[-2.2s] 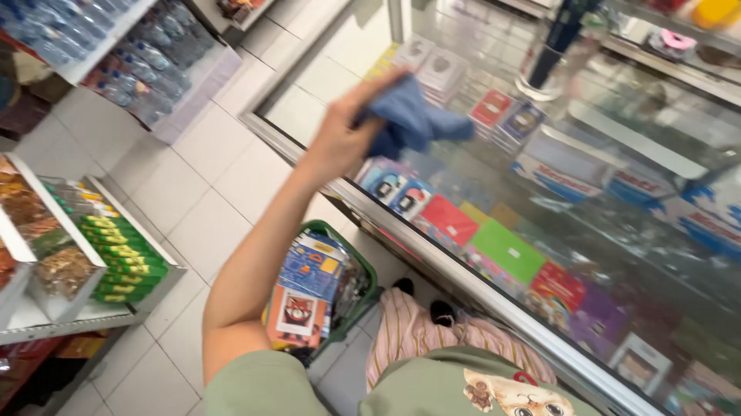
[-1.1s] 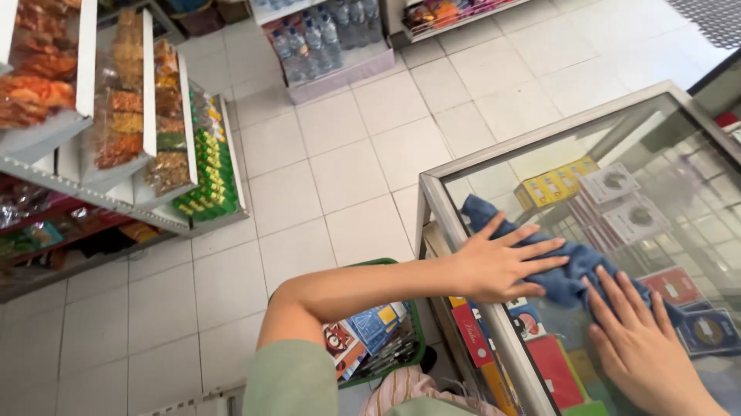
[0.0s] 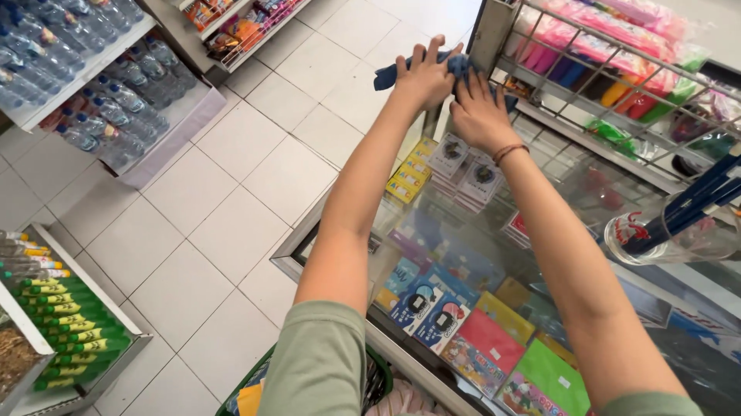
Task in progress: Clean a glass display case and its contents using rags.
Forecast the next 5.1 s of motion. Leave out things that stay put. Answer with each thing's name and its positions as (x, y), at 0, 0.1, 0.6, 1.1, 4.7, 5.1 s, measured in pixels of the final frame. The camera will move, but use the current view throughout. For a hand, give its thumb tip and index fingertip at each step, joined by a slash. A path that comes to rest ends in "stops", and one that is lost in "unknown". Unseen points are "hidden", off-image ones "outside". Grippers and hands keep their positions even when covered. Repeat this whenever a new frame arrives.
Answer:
blue rag: (456, 67) (459, 62) (406, 101) (308, 221) (452, 352) (414, 332)
left hand: (451, 77)/(460, 44) (449, 71)/(462, 40) (392, 120)/(403, 86) (291, 245)/(296, 204) (391, 350)/(414, 344) (359, 392)/(398, 362)
right hand: (454, 104)/(461, 75) (454, 98)/(462, 69) (447, 134)/(416, 112) (375, 254)/(325, 233) (492, 336)/(463, 329) outside/(433, 371)

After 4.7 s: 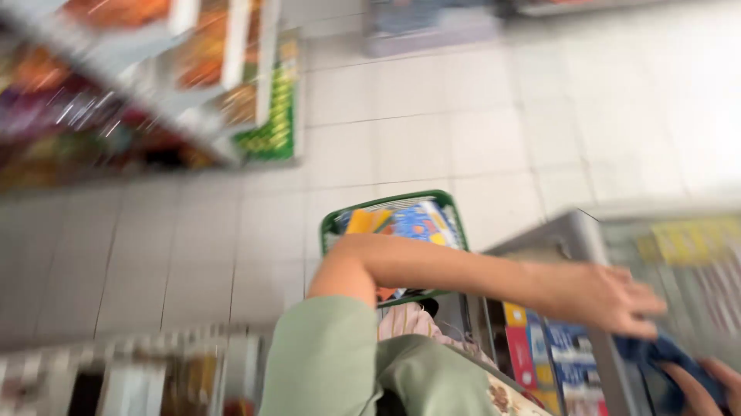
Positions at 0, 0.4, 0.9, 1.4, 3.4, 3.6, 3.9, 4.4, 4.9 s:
blue rag: (662, 367) (708, 324) outside outside outside outside outside (680, 415) (620, 280)
left hand: (616, 318)/(653, 331) (604, 320)/(668, 330) outside outside unknown
right hand: (696, 391)/(679, 362) (651, 403)/(706, 363) outside outside outside outside outside outside (559, 334)/(583, 301)

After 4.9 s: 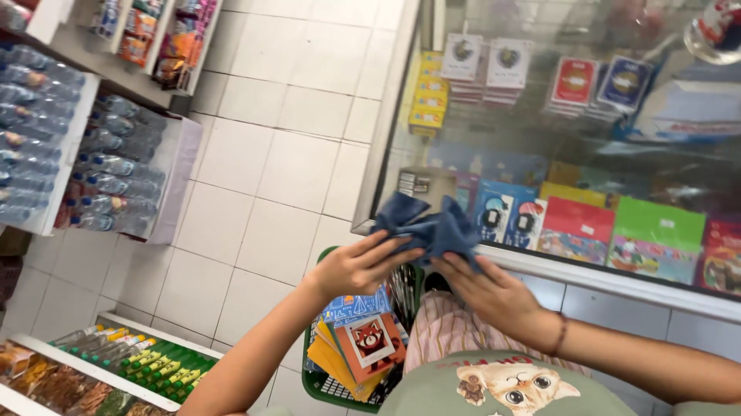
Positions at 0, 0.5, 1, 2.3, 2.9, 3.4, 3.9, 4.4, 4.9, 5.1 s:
blue rag: (428, 229) (407, 231) (551, 260) (709, 241) (631, 142) (641, 147) (642, 148) (639, 140) outside outside
clear glass of dark blue pencils: (718, 30) (718, 30) (718, 30) (718, 30) (718, 30) outside outside outside stops
left hand: (387, 262)/(413, 248) (398, 262)/(411, 255) (528, 284)/(563, 277) (646, 270)/(703, 251) (528, 170)/(590, 141) (535, 181)/(594, 151) (550, 173)/(597, 153) (558, 180)/(604, 158) (650, 46)/outside (670, 6)/outside
right hand: (465, 287)/(440, 259) (467, 289)/(445, 262) (627, 313)/(596, 287) outside (694, 113)/(714, 47) (694, 3)/outside outside (663, 225)/(649, 176) (697, 36)/outside outside

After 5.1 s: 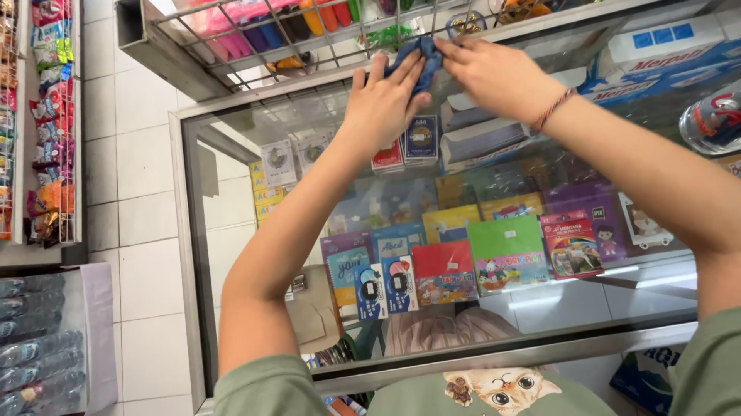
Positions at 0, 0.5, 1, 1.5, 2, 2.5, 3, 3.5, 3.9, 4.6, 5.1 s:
blue rag: (421, 60) (505, 27) (524, 108) (586, 310) (561, 330) (411, 356) (245, 372) (235, 356) (223, 328) (214, 124) (234, 128)
left hand: (429, 100)/(419, 61) (499, 57)/(507, 29) (499, 154)/(509, 137) (559, 388)/(574, 353) (484, 387)/(496, 365) (345, 408)/(351, 394) outside (214, 379)/(205, 361) (214, 345)/(213, 334) (203, 127)/(197, 107) (219, 147)/(207, 121)
right hand: (466, 82)/(446, 57) (539, 51)/(526, 38) (574, 154)/(535, 138) (670, 369)/(599, 337) (566, 356)/(542, 341) (425, 373)/(418, 367) (301, 387)/(258, 387) (253, 407)/(214, 387) (262, 357)/(225, 338) (238, 151)/(216, 132) (284, 112)/(256, 109)

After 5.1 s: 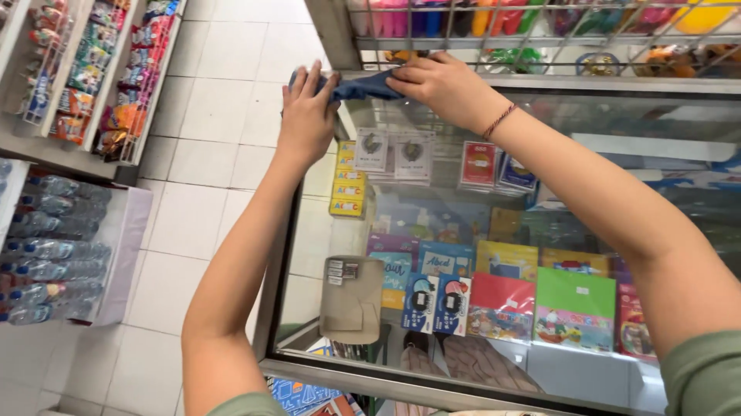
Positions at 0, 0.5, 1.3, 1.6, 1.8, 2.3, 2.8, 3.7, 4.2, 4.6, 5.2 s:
blue rag: (361, 88) (454, 70) (556, 232) (541, 329) (506, 355) outside outside outside outside hidden hidden
red checked cloth: hidden hidden hidden hidden hidden hidden outside outside outside (673, 272) (659, 248)
left hand: (336, 103)/(336, 73) (448, 87)/(457, 53) (517, 278)/(562, 262) (492, 373)/(540, 360) (487, 400)/(511, 386) outside (691, 310)/(712, 277) outside (700, 312)/(713, 270) (488, 236)/(502, 221) (606, 244)/(629, 212)
right hand: (415, 86)/(389, 75) (560, 84)/(522, 69) (656, 303)/(620, 265) (633, 415)/(601, 371) outside/(566, 395) outside outside outside outside/(701, 313) (737, 266)/(646, 232) (675, 267)/(664, 194)

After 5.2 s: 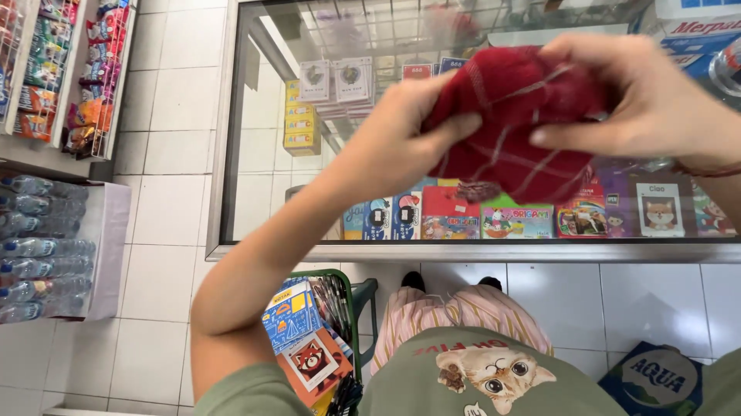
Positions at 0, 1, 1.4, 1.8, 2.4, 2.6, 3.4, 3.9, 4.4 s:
red checked cloth: (521, 121) (500, 170) (514, 67) (511, 2) (407, 17) (381, 23) (285, 25) (281, 68) (283, 221)
left hand: (475, 125)/(495, 95) (466, 221)/(497, 169) (489, 103)/(513, 58) (497, 30)/outside (394, 49)/(403, 6) (371, 49)/(376, 8) (272, 53)/(274, 17) (268, 105)/(272, 71) (294, 264)/(288, 226)
right hand: (545, 142)/(526, 76) (521, 215)/(496, 176) (535, 111)/(520, 72) (527, 36)/(514, 2) (427, 52)/(409, 18) (400, 53)/(384, 21) (300, 56)/(282, 26) (309, 91)/(283, 69) (335, 239)/(294, 229)

